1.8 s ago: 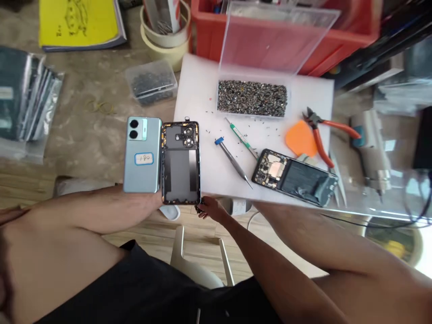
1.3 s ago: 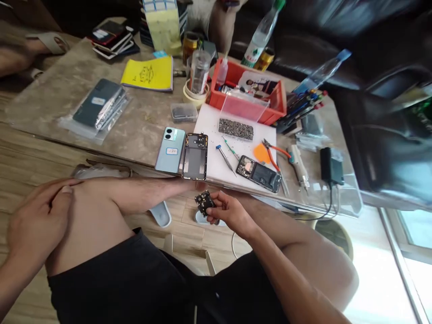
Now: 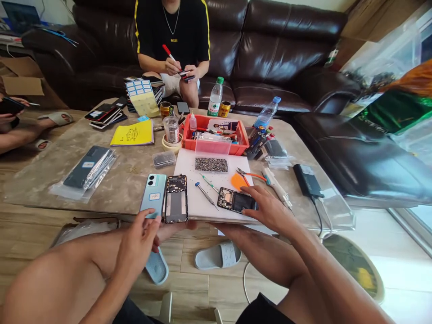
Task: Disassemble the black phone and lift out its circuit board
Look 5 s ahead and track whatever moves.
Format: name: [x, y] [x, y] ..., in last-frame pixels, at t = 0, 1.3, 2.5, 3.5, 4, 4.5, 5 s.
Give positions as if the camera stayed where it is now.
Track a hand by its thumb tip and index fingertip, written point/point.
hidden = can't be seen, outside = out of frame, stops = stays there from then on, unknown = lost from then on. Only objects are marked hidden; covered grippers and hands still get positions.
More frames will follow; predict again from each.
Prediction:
black phone with exposed battery: [237, 202] [242, 203] [220, 229] [217, 230] [214, 242] [213, 258] [207, 261]
circuit board with copper shield: [225, 198] [228, 195] [213, 207] [214, 207] [213, 206] [211, 218] [206, 223]
left hand: [167, 214]/[159, 211] [173, 211]/[163, 213] [201, 192]/[219, 203] [199, 198]/[221, 205] [193, 209]/[230, 212] [197, 216]/[235, 230] [190, 217]/[230, 241]
right hand: [244, 207]/[239, 189] [249, 201]/[242, 194] [224, 220]/[222, 214] [223, 221]/[218, 219] [223, 253]/[211, 247] [220, 271]/[209, 260] [227, 266]/[220, 276]

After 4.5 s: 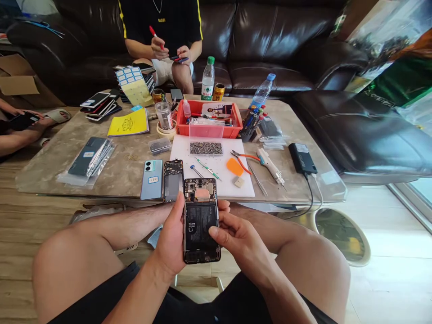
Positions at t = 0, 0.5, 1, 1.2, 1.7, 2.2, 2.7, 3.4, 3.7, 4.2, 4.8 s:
black phone with exposed battery: [201, 221] [197, 224] [191, 228] [191, 230] [192, 236] [196, 245] [198, 239] [197, 242] [198, 242] [196, 243] [200, 244]
circuit board with copper shield: [200, 191] [197, 195] [191, 199] [190, 199] [193, 204] [196, 208] [195, 206] [194, 207] [195, 207] [193, 207] [197, 206]
green pry tool: [207, 168] [207, 168] [207, 168] [204, 165] [234, 165] [247, 167] [234, 202] [244, 199] [246, 206] [256, 215] [246, 215]
left hand: [187, 188]/[224, 201] [182, 191]/[218, 209] [178, 195]/[213, 208] [174, 194]/[214, 209] [179, 195]/[215, 216] [179, 199]/[220, 223] [183, 199]/[211, 209] [177, 203]/[216, 214] [177, 204]/[216, 214] [177, 204]/[215, 216] [182, 203]/[220, 216]
right hand: [207, 229]/[200, 226] [214, 226]/[211, 238] [220, 174]/[219, 173] [216, 172]/[215, 173] [236, 166]/[236, 165] [230, 171]/[228, 176] [211, 203]/[217, 208] [238, 199]/[255, 168] [242, 208]/[239, 191] [255, 207]/[253, 191] [252, 213]/[233, 208]

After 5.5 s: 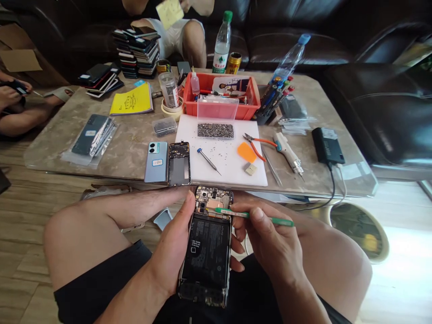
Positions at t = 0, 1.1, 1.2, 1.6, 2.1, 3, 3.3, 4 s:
green pry tool: [253, 217] [268, 223] [269, 225] [259, 219] [272, 223] [275, 221] [270, 219] [281, 227]
left hand: [194, 190]/[243, 213] [200, 193]/[238, 223] [200, 194]/[238, 226] [204, 193]/[241, 223] [216, 206]/[223, 214] [218, 208]/[225, 216] [219, 209]/[225, 215] [215, 207]/[224, 211]
right hand: [249, 207]/[232, 208] [262, 220]/[247, 216] [260, 222]/[246, 218] [256, 209]/[243, 215] [269, 217]/[254, 216] [270, 211]/[258, 215] [264, 204]/[253, 217] [270, 212]/[257, 212]

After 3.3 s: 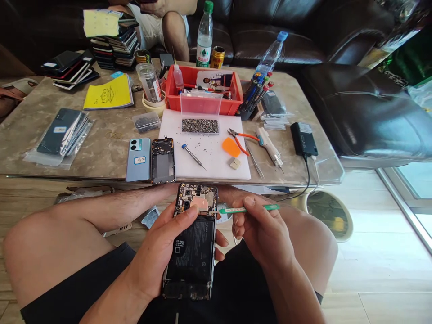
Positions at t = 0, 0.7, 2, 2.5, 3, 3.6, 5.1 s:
black phone with exposed battery: [192, 241] [191, 240] [190, 239] [190, 240] [194, 244] [196, 246] [195, 249]
circuit board with copper shield: [197, 199] [192, 197] [192, 198] [193, 200] [196, 204] [199, 206] [199, 208]
green pry tool: [248, 210] [259, 217] [249, 223] [265, 213] [252, 191] [282, 195] [282, 213]
left hand: [201, 204]/[208, 209] [196, 202]/[207, 206] [195, 203]/[205, 209] [199, 206]/[208, 210] [204, 216]/[211, 213] [207, 224]/[212, 217] [208, 226]/[214, 219]
right hand: [243, 196]/[234, 209] [249, 203]/[237, 204] [243, 216]/[232, 223] [250, 213]/[243, 201] [243, 204]/[262, 172] [251, 192]/[256, 194] [248, 206]/[248, 200]

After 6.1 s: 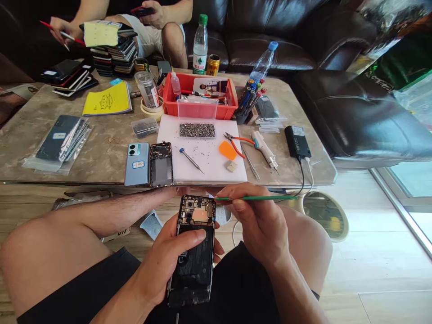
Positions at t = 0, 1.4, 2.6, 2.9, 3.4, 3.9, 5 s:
black phone with exposed battery: [194, 250] [197, 244] [186, 237] [187, 227] [186, 232] [180, 232] [217, 233]
circuit board with copper shield: [198, 212] [202, 227] [191, 226] [196, 221] [199, 226] [209, 203] [220, 195]
green pry tool: [260, 198] [264, 207] [216, 156] stops
left hand: [208, 228]/[211, 224] [189, 210]/[217, 227] [173, 209]/[203, 213] [183, 209]/[191, 199] [182, 208]/[192, 204] [183, 206]/[182, 198] [233, 207]/[210, 196]
right hand: [232, 201]/[226, 197] [234, 211]/[229, 210] [228, 173]/[226, 177] [203, 208]/[202, 209] [200, 209]/[202, 209] [208, 207]/[208, 186] [225, 175]/[219, 184]

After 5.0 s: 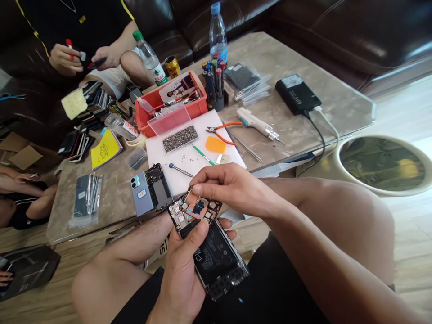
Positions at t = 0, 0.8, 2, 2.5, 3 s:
black phone with exposed battery: [209, 248] [213, 254] [218, 262] stops
circuit board with copper shield: [199, 208] [206, 214] [212, 222] stops
left hand: [212, 218]/[202, 206] [213, 222]/[204, 208] [193, 217]/[218, 221] [196, 219]/[216, 220] [196, 223]/[219, 221]
right hand: [188, 189]/[191, 198] [187, 205]/[195, 205] [189, 212]/[196, 212] stops

